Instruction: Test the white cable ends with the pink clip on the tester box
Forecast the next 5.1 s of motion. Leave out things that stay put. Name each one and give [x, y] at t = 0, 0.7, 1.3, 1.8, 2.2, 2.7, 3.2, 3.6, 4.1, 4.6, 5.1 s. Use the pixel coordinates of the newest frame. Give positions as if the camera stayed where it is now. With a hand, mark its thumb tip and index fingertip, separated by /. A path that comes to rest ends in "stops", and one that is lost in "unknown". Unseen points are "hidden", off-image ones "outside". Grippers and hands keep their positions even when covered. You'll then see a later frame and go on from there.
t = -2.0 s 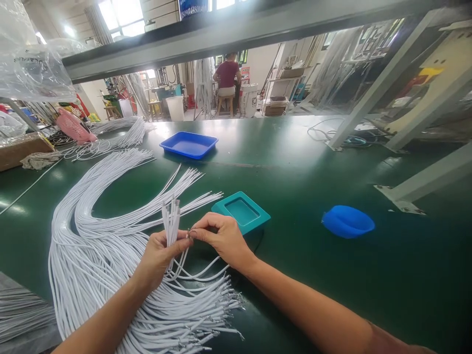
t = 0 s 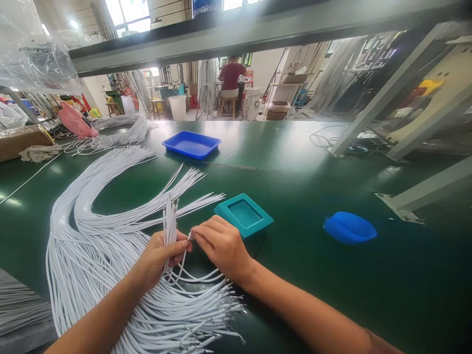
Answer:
bunch of white cables: [170, 230] [168, 230] [172, 232] [172, 232] [166, 231] [181, 243] [178, 233] [172, 231] stops
left hand: [189, 241]/[189, 249] [186, 240]/[188, 226] [191, 244]/[188, 235] [189, 243]/[187, 235] [185, 242]/[188, 234] [197, 255]/[202, 265] [194, 249]/[191, 243] [188, 241]/[189, 246] [189, 244]/[189, 247] [189, 239]/[191, 243] [190, 238]/[192, 226]
right hand: [196, 234]/[193, 241] [203, 231]/[200, 226] [201, 233]/[206, 237] [215, 214]/[211, 200] [215, 211]/[208, 203] [192, 238]/[191, 242] [192, 237]/[193, 239] [194, 241]/[188, 221] [190, 236]/[192, 238] [196, 235]/[195, 244] [200, 232]/[198, 231]

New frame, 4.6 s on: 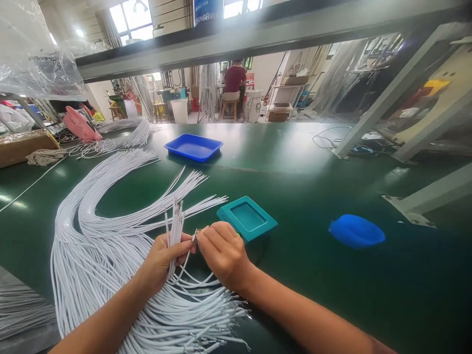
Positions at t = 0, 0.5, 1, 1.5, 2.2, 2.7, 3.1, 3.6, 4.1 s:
bunch of white cables: [176, 234] [177, 232] [177, 234] [179, 234] [181, 236] [167, 229] [178, 241] [171, 238] [174, 238]
left hand: [192, 242]/[194, 246] [193, 242]/[195, 229] [194, 245]/[191, 235] [195, 246]/[191, 237] [195, 242]/[204, 244] [184, 229]/[188, 227] [200, 255]/[198, 244] [191, 242]/[193, 250] [193, 248]/[191, 252]
right hand: [200, 238]/[198, 248] [203, 235]/[201, 234] [206, 232]/[210, 240] [215, 219]/[214, 204] [210, 219]/[205, 221] [214, 216]/[213, 221] [198, 240]/[199, 244] [197, 236]/[194, 241] [196, 241]/[194, 242]

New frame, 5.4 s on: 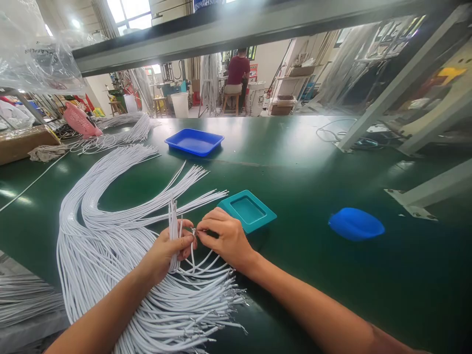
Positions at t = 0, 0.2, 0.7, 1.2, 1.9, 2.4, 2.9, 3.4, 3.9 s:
left hand: [195, 237]/[193, 227] [193, 235]/[191, 227] [194, 238]/[192, 233] [194, 239]/[191, 233] [201, 247]/[202, 251] [198, 243]/[202, 243] [192, 236]/[193, 239] [194, 241]/[193, 243] [194, 236]/[193, 237]
right hand: [199, 229]/[198, 237] [205, 226]/[201, 224] [204, 229]/[206, 232] [215, 212]/[212, 195] [200, 228]/[197, 228] [198, 232]/[198, 234] [196, 227]/[194, 232] [194, 235]/[194, 233] [194, 228]/[192, 229]

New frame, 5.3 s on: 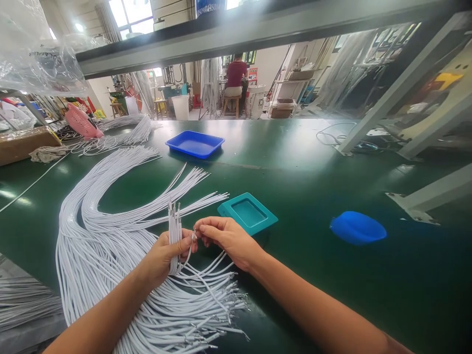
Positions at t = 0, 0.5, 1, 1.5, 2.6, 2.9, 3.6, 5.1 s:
bunch of white cables: [175, 232] [175, 232] [179, 235] [183, 237] [174, 232] [173, 233] [171, 232] [180, 234]
left hand: [193, 239]/[196, 245] [193, 236]/[195, 240] [197, 243]/[199, 246] [201, 252]/[202, 255] [193, 236]/[196, 232] [193, 237]/[196, 223] [191, 239]/[188, 230] [196, 238]/[201, 243]
right hand: [200, 226]/[196, 231] [206, 232]/[202, 237] [208, 235]/[203, 238] [211, 249]/[209, 247] [199, 237]/[199, 246] [204, 225]/[198, 230] [210, 232]/[202, 231] [208, 223]/[203, 224]

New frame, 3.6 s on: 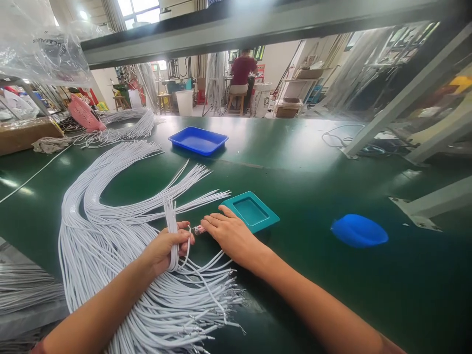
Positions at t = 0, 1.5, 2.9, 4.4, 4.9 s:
bunch of white cables: [172, 226] [182, 229] [172, 228] [176, 230] [176, 228]
left hand: [192, 234]/[189, 225] [197, 233]/[202, 239] [194, 234]/[195, 235] [198, 235]/[197, 223] [195, 239]/[192, 227]
right hand: [211, 228]/[203, 227] [210, 219]/[205, 220] [200, 231]/[195, 215] [204, 227]/[201, 237] [210, 227]/[211, 230]

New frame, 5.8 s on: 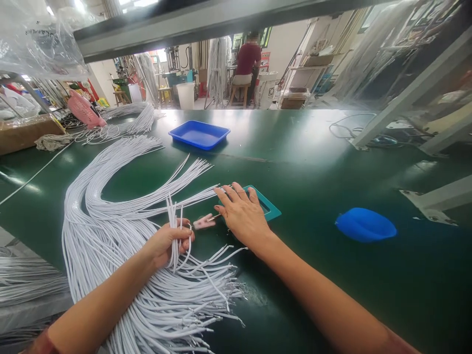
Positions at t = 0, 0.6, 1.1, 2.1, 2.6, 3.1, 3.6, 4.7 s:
bunch of white cables: [174, 223] [183, 230] [179, 223] [175, 225] stops
left hand: [192, 231]/[188, 223] [203, 238]/[210, 237] [198, 232]/[197, 232] [195, 228]/[194, 232] [195, 230]/[195, 227] [194, 231]/[192, 221] [195, 233]/[194, 227] [196, 230]/[205, 234]
right hand: [218, 205]/[216, 190] [206, 212]/[204, 217] [199, 220]/[197, 225] [199, 218]/[197, 225] [201, 221]/[199, 226] [210, 223]/[208, 225] [207, 221]/[210, 225] [210, 205]/[204, 205]

